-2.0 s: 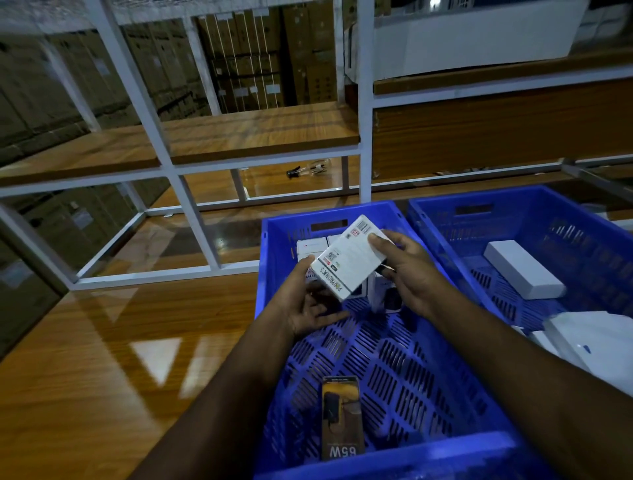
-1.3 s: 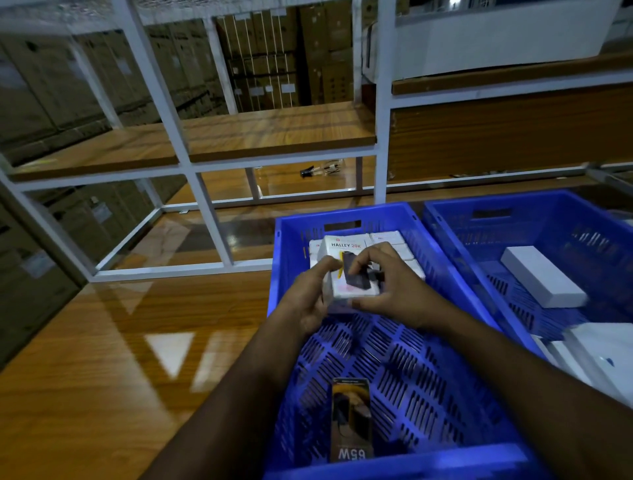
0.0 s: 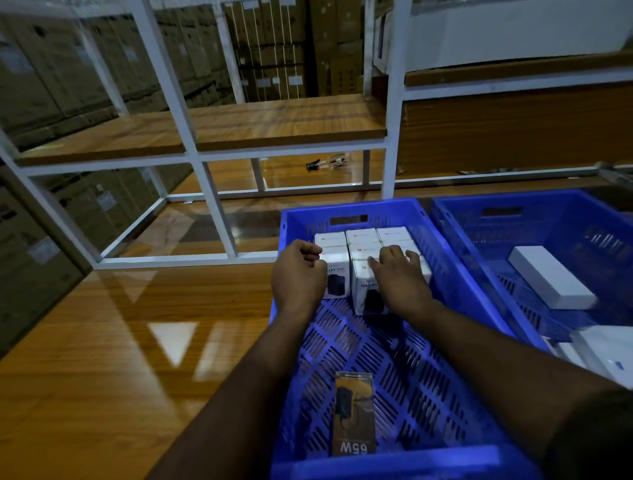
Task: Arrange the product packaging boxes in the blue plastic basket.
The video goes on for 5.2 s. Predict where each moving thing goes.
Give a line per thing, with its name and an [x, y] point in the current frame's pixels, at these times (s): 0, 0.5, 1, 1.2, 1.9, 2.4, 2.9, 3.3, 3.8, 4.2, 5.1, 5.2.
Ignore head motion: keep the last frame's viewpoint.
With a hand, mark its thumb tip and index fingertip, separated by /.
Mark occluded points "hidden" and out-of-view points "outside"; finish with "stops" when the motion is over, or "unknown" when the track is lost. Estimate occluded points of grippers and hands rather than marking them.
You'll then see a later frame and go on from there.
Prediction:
small white charger box with orange 65W side: [354, 415] [354, 415] [360, 410] [356, 374] [344, 273] [347, 253] [342, 277] [342, 290] [332, 284] [338, 287] hidden hidden
left hand: [316, 263]/[319, 253] [308, 257]/[304, 250] [320, 267]/[317, 259] [324, 270]/[323, 263] [344, 256]/[352, 273] [314, 239]/[339, 256] [339, 268]/[322, 246] [338, 287]/[321, 251] [322, 291]/[307, 267] [340, 278]/[322, 267] [360, 269]/[346, 248] [359, 269]/[346, 248]
right hand: [392, 288]/[373, 254] [335, 318]/[356, 309] [337, 388]/[352, 383] [339, 339]/[359, 342] [379, 239]/[366, 245] [369, 236]/[370, 236] [356, 285]/[369, 246] [343, 295]/[339, 250] [342, 281]/[333, 251] [358, 288]/[341, 257] [377, 264]/[389, 244] [377, 264]/[389, 244]

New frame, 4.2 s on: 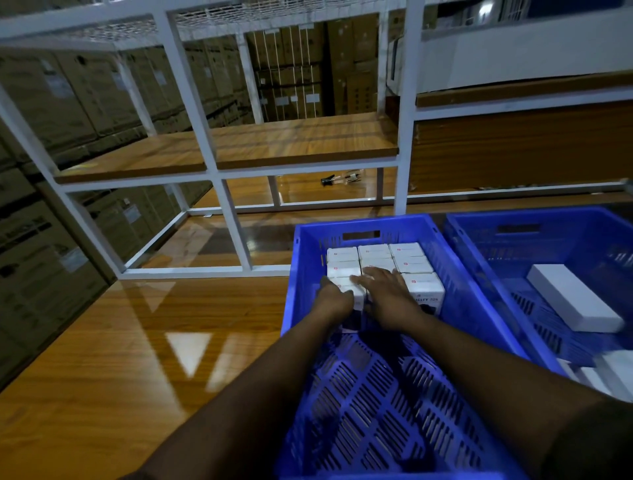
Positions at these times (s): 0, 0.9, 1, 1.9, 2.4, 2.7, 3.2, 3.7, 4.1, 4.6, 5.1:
long plain white box: [618, 374] [618, 374] [618, 374] [618, 374] [618, 374] [618, 374] [618, 374] outside outside [605, 333] [547, 268]
left hand: [351, 293]/[333, 282] [371, 284]/[357, 264] [371, 285]/[358, 264] [430, 278]/[422, 253] [578, 310]/[573, 285] [609, 351]/[595, 321] [612, 344]/[584, 321] [569, 317]/[557, 323] [556, 301]/[548, 303] [568, 278]/[564, 291] [559, 258]/[540, 265]
right hand: [369, 303]/[352, 273] [389, 280]/[401, 260] [389, 280]/[401, 260] [433, 259]/[441, 249] [572, 286]/[569, 291] outside [625, 349]/[623, 337] outside/[593, 356] outside/[584, 351] [625, 289]/[611, 282] [598, 262]/[603, 275]

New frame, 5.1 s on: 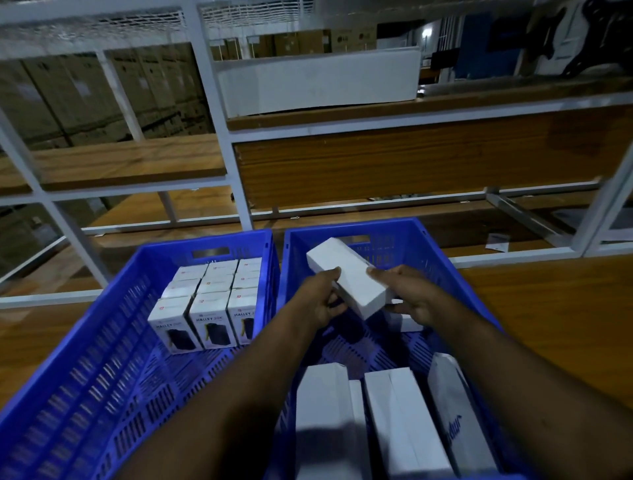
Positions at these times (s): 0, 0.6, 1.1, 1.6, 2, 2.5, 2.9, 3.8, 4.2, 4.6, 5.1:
long plain white box: [347, 277] [343, 270] [339, 280] [360, 302] [356, 303] [350, 299] [350, 296] [365, 293] stops
long plain white box: [325, 421] [325, 421] [325, 421] [325, 421] [325, 421] [325, 421] [325, 421] [324, 430] [323, 385] [335, 305] [328, 282]
left hand: [342, 269]/[339, 275] [326, 257]/[351, 273] [333, 272]/[332, 282] [284, 247]/[278, 237] [289, 254]/[284, 247] [299, 256]/[301, 251] [300, 256]/[301, 251] [287, 257]/[286, 249] [290, 259]/[290, 253] [322, 263]/[305, 245] [310, 254]/[327, 265]
right hand: [367, 271]/[372, 283] [358, 253]/[348, 259] [347, 284]/[347, 293] [363, 312]/[378, 314] [369, 309]/[378, 318] [379, 329]/[362, 309] [367, 337]/[355, 329] [314, 372]/[339, 368] [316, 328]/[329, 322] [346, 259]/[357, 259] [351, 248]/[349, 244]

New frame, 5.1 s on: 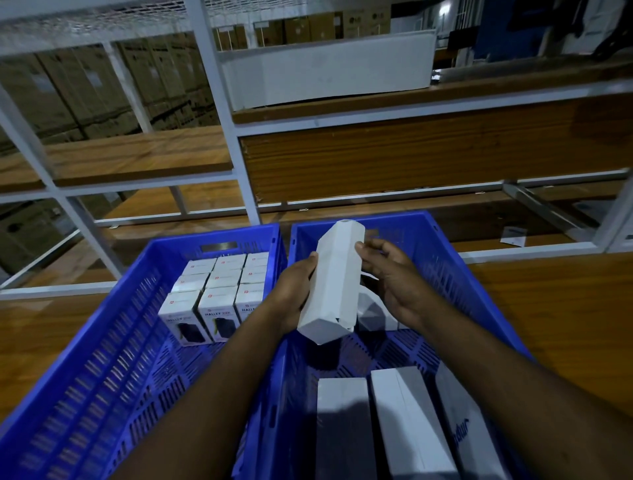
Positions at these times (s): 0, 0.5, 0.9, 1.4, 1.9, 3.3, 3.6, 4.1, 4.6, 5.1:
long plain white box: [333, 282] [340, 273] [353, 272] [405, 285] [401, 278] [410, 273] stops
long plain white box: [410, 424] [410, 424] [410, 424] [410, 424] [410, 424] [413, 430] [414, 430] [388, 370] [371, 307] [349, 298]
left hand: [316, 252]/[334, 263] [317, 249]/[311, 248] [329, 256]/[302, 241] [305, 248]/[296, 237] [308, 250]/[302, 239] [319, 260]/[319, 262] [323, 261]/[322, 263] [327, 263]/[326, 260] [377, 319]/[360, 276] [361, 296]/[355, 268]
right hand: [358, 247]/[357, 242] [358, 251]/[352, 266] [354, 285]/[361, 283] [394, 278]/[406, 284] [386, 310]/[407, 280] [382, 378]/[389, 357] [380, 387]/[378, 358] [365, 333]/[377, 318] [372, 263]/[386, 260] [375, 247]/[368, 248]

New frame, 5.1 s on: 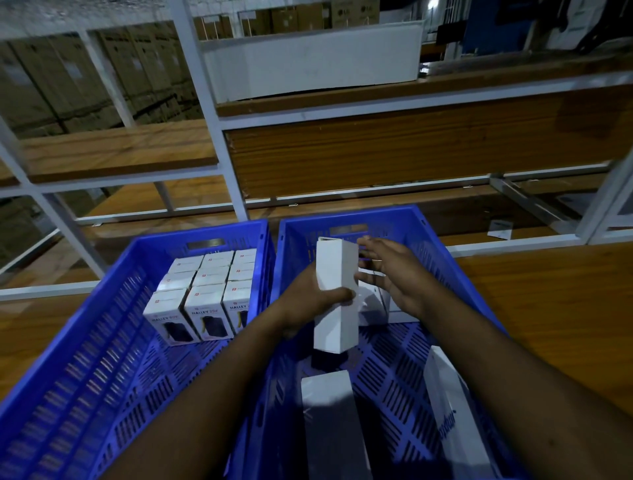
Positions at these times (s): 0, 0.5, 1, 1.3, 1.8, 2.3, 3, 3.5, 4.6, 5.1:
long plain white box: [336, 294] [335, 290] [330, 296] [326, 285] [356, 266] [356, 279] [361, 277] stops
long plain white box: [333, 426] [333, 426] [333, 426] [333, 426] [333, 426] [333, 426] [333, 426] [333, 426] [332, 421] [335, 410]
left hand: [350, 291]/[344, 264] [333, 253]/[333, 252] [318, 247]/[314, 248] [304, 246]/[293, 246] [344, 286]/[324, 266] [359, 308]/[357, 309] [353, 306]/[343, 283] [356, 304]/[347, 286] [251, 283]/[244, 277] [294, 281]/[288, 258]
right hand: [363, 242]/[356, 243] [346, 256]/[353, 238] [336, 259]/[343, 249] [327, 302]/[327, 295] [349, 277]/[352, 280] [354, 295]/[358, 299] [393, 303]/[390, 282] [396, 295]/[391, 278] [324, 393]/[337, 381] [330, 361]/[332, 355]

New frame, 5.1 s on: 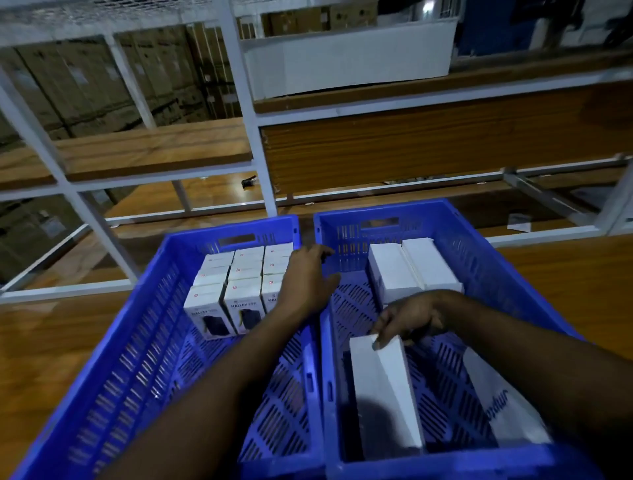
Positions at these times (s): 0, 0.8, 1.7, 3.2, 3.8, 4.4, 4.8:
long plain white box: [386, 395] [385, 286] [378, 261] [432, 253] [430, 250] stops
left hand: [338, 271]/[329, 249] [408, 300]/[363, 260] [354, 245]/[363, 253] [374, 250]/[372, 250] [380, 256]/[384, 259] stops
right hand: [376, 348]/[376, 343] [385, 245]/[394, 245] [377, 243]/[389, 241] [418, 251]/[441, 268] [435, 273]/[428, 254] [420, 276]/[428, 253] [420, 280]/[437, 256]

